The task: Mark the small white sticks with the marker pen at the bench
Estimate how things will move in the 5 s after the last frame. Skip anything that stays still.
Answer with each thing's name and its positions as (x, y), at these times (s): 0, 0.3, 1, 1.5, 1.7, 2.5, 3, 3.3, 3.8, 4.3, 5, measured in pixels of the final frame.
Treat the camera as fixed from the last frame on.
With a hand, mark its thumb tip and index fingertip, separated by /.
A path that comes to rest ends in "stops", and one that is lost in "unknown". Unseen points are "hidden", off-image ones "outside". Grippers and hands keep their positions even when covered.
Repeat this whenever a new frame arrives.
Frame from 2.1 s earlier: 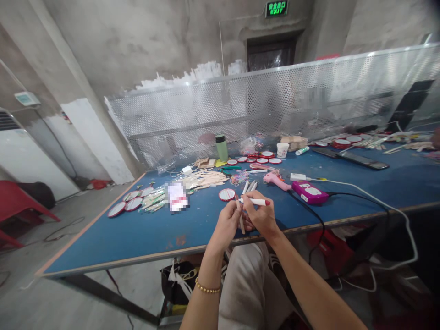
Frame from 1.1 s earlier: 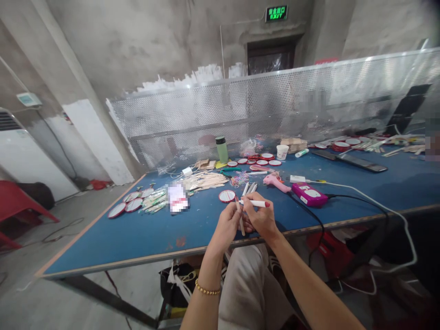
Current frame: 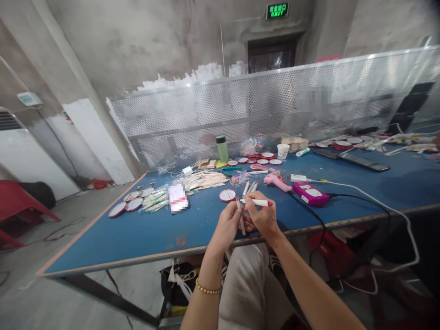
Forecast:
flat wooden craft stick: (241, 218) (241, 219) (241, 218) (241, 218) (239, 217) (238, 213) (239, 215) (239, 214) (240, 212) (236, 189) (236, 205)
white marker with red end: (257, 202) (257, 202) (257, 201) (259, 202) (262, 203) (272, 195) (272, 204) (267, 197) (265, 192) stops
left hand: (248, 205)/(246, 209) (248, 205)/(246, 209) (249, 205)/(246, 209) (248, 206)/(245, 209) (246, 207)/(244, 210) (243, 204)/(242, 207) (246, 210)/(243, 207) (246, 207)/(242, 209) (248, 206)/(243, 206) (241, 184)/(239, 184) (241, 200)/(239, 202)
right hand: (246, 196)/(244, 203) (246, 197)/(244, 204) (246, 197)/(244, 204) (248, 197)/(244, 202) (250, 196)/(246, 201) (261, 189)/(256, 189) (276, 207)/(264, 199) (266, 198)/(264, 197) (269, 183)/(268, 186) (256, 170)/(255, 173) (249, 184)/(251, 188)

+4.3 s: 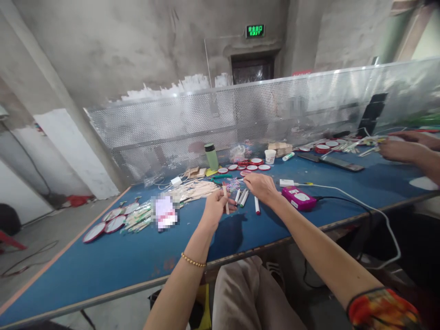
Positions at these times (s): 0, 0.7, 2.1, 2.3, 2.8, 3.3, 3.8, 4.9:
flat wooden craft stick: (226, 200) (227, 219) (226, 222) (231, 227) stops
white marker with grey end: (241, 197) (240, 200) (258, 193) (269, 203) (254, 219) (254, 220) (250, 220) (246, 218)
left hand: (231, 194)/(229, 195) (232, 213)/(230, 214) (233, 216)/(230, 218) (238, 218)/(235, 222) (239, 220)/(238, 222) stops
right hand: (246, 179)/(245, 182) (240, 193)/(242, 196) (254, 190)/(250, 191) (256, 195)/(256, 200) (240, 211)/(238, 213) (238, 211)/(236, 214) (238, 212)/(234, 215) (235, 212)/(231, 216)

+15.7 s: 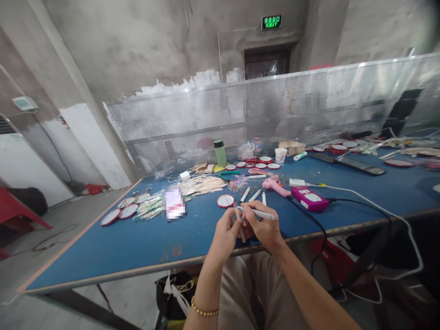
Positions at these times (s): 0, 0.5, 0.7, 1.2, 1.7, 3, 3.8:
right hand: (246, 206)/(240, 209) (246, 205)/(241, 210) (246, 205)/(241, 210) (246, 206)/(242, 210) (245, 206)/(241, 210) (245, 203)/(242, 200) (245, 206)/(242, 208)

